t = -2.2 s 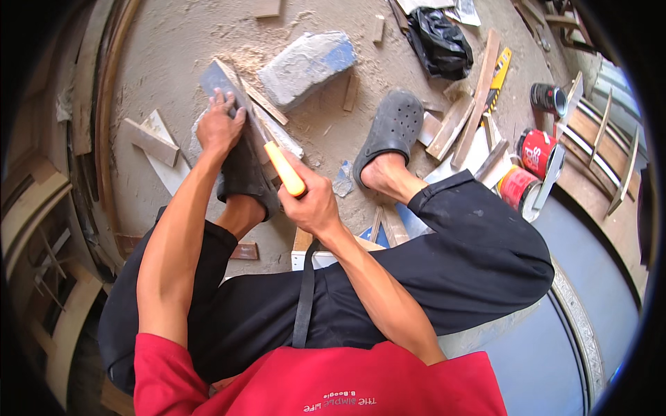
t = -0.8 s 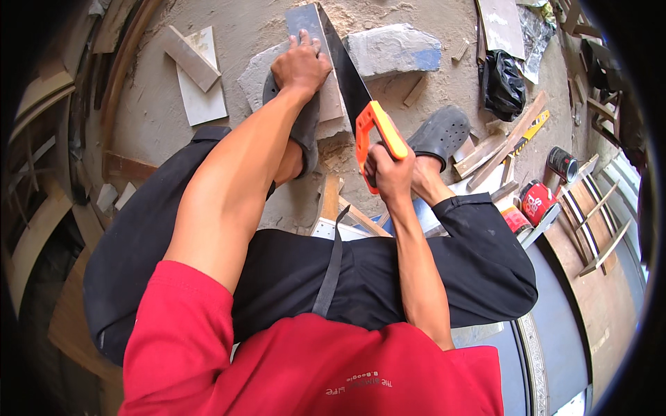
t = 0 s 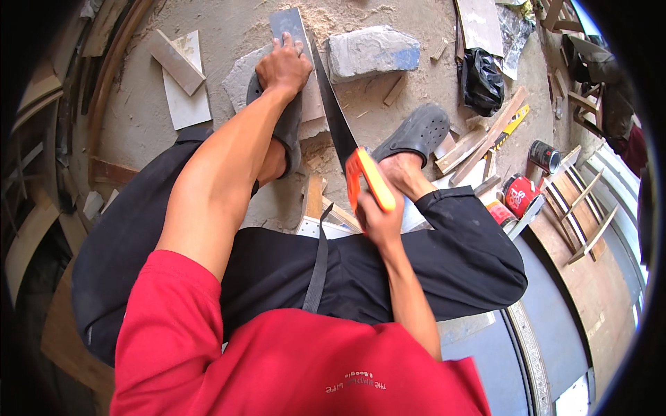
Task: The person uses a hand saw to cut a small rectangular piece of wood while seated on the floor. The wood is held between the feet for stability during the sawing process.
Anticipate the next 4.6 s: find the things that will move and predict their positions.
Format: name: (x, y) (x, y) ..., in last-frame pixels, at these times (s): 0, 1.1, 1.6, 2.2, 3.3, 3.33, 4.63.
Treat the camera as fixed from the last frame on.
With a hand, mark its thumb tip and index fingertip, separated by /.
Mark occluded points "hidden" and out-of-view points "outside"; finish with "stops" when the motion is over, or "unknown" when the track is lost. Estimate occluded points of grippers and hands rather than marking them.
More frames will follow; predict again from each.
hand saw with orange handle: (352, 151) (355, 167) (348, 115) (350, 125) (347, 139) (350, 153) (353, 159)
right hand: (363, 194)/(366, 164) (370, 209)/(369, 178) (360, 161)/(360, 136) (360, 171)/(360, 145) (357, 180)/(361, 149) (360, 187)/(363, 155) (362, 194)/(365, 163)

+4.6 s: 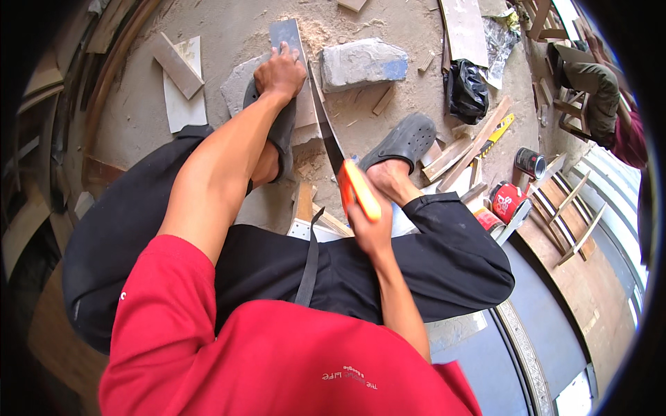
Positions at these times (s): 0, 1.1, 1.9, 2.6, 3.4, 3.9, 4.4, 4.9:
hand saw with orange handle: (341, 162) (352, 171) (393, 157) (365, 148) (337, 131) (341, 139) (334, 109) (344, 151)
left hand: (295, 62)/(292, 48) (296, 63)/(293, 50) (328, 133)/(323, 115) (296, 112)/(296, 86) (294, 73)/(283, 52) (293, 68)/(285, 55) stops
right hand: (351, 195)/(353, 166) (363, 210)/(367, 182) (394, 203)/(406, 174) (365, 190)/(379, 161) (347, 167)/(355, 140) (354, 176)/(356, 149) (349, 156)/(351, 131) (356, 178)/(358, 151)

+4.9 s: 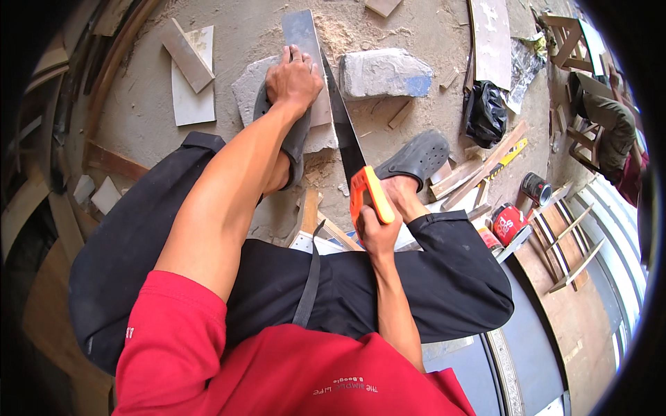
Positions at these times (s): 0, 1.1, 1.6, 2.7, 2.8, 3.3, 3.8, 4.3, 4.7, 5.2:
hand saw with orange handle: (357, 166) (352, 119) (354, 154) (351, 135) (357, 169) (378, 141) (354, 152) (353, 143) (364, 166) (363, 159)
right hand: (366, 196)/(371, 168) (362, 168)/(367, 141) (363, 184)/(367, 156) (361, 186)/(362, 159) (364, 204)/(364, 176) (379, 183)/(390, 153) (362, 194)/(369, 167) (362, 191)/(366, 161) (372, 211)/(374, 183) (371, 199)/(377, 172)

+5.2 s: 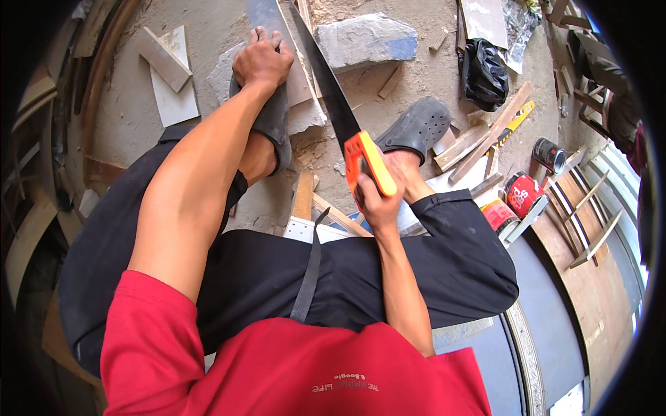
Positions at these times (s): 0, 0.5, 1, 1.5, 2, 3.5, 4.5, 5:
hand saw with orange handle: (350, 133) (326, 93) (334, 100) (332, 105) (339, 125) (435, 182) (428, 162) (408, 156)
left hand: (282, 45)/(274, 32) (281, 45)/(271, 32) (284, 45)/(272, 31) (284, 47)/(274, 32) (283, 47)/(272, 31) (294, 63)/(293, 64) (300, 40)/(288, 36) (289, 28)/(291, 22)
right hand: (363, 176)/(367, 146) (338, 137)/(341, 108) (348, 149)/(347, 118) (353, 158)/(349, 127) (358, 169)/(353, 140) (419, 234)/(443, 196) (412, 215)/(437, 178) (398, 212)/(421, 172)

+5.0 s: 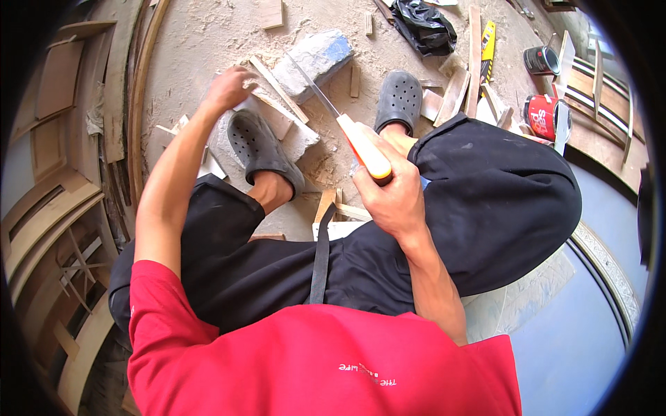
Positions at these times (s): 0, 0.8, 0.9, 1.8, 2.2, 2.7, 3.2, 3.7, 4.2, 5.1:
hand saw with orange handle: (342, 120) (350, 119) (354, 119) (349, 116) (350, 113) (336, 110) (450, 26) (418, 17) (444, 23) (415, 34)
small rectangular wooden board: (260, 107) (252, 106) (253, 103) (251, 103) (245, 105) (249, 110) (325, 52) (403, 112) (421, 124) (358, 80)
left hand: (253, 85)/(254, 80) (267, 99)/(269, 99) (270, 101)/(272, 100) (278, 102)/(278, 103) (273, 102)/(273, 103) (281, 101)/(267, 100) (305, 37)/(300, 32) (377, 70)/(381, 71) (407, 83)/(410, 79) (367, 60)/(336, 66)
right hand: (362, 169)/(366, 126) (368, 165)/(372, 125) (370, 165)/(374, 125) (365, 158)/(369, 121) (366, 156)/(370, 122) (356, 151)/(356, 117) (421, 78)/(466, 45) (446, 80)/(456, 68) (474, 93)/(480, 96) (363, 87)/(421, 52)

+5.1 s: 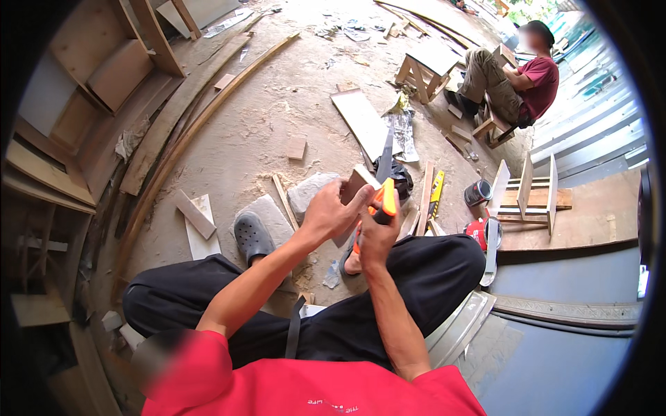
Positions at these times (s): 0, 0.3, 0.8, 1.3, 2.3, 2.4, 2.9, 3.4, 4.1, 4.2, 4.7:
hand saw with orange handle: (386, 179) (316, 197) (310, 198) (296, 210) (302, 217) (314, 218) (326, 224) (317, 218) (303, 236) (299, 234) (299, 232)
small rectangular wooden board: (357, 198) (302, 207) (278, 207) (272, 197) (275, 210) (279, 219) (282, 221) (289, 226) (289, 220) stops
left hand: (365, 187)/(345, 191) (304, 203)/(289, 192) (254, 206)/(252, 194) (242, 179)/(240, 192) (243, 165)/(239, 184) (248, 172)/(245, 192) (269, 188)/(260, 187) (284, 243)/(276, 215) (273, 211)/(263, 196) stops
right hand: (357, 203)/(387, 189) (301, 224)/(320, 202) (309, 224)/(316, 208) (296, 240)/(304, 217) (312, 248)/(312, 227) (322, 248)/(323, 227) (334, 251)/(335, 234) (323, 243)/(324, 227) (308, 262)/(312, 240) (303, 261)/(308, 239) (305, 257)/(308, 239)

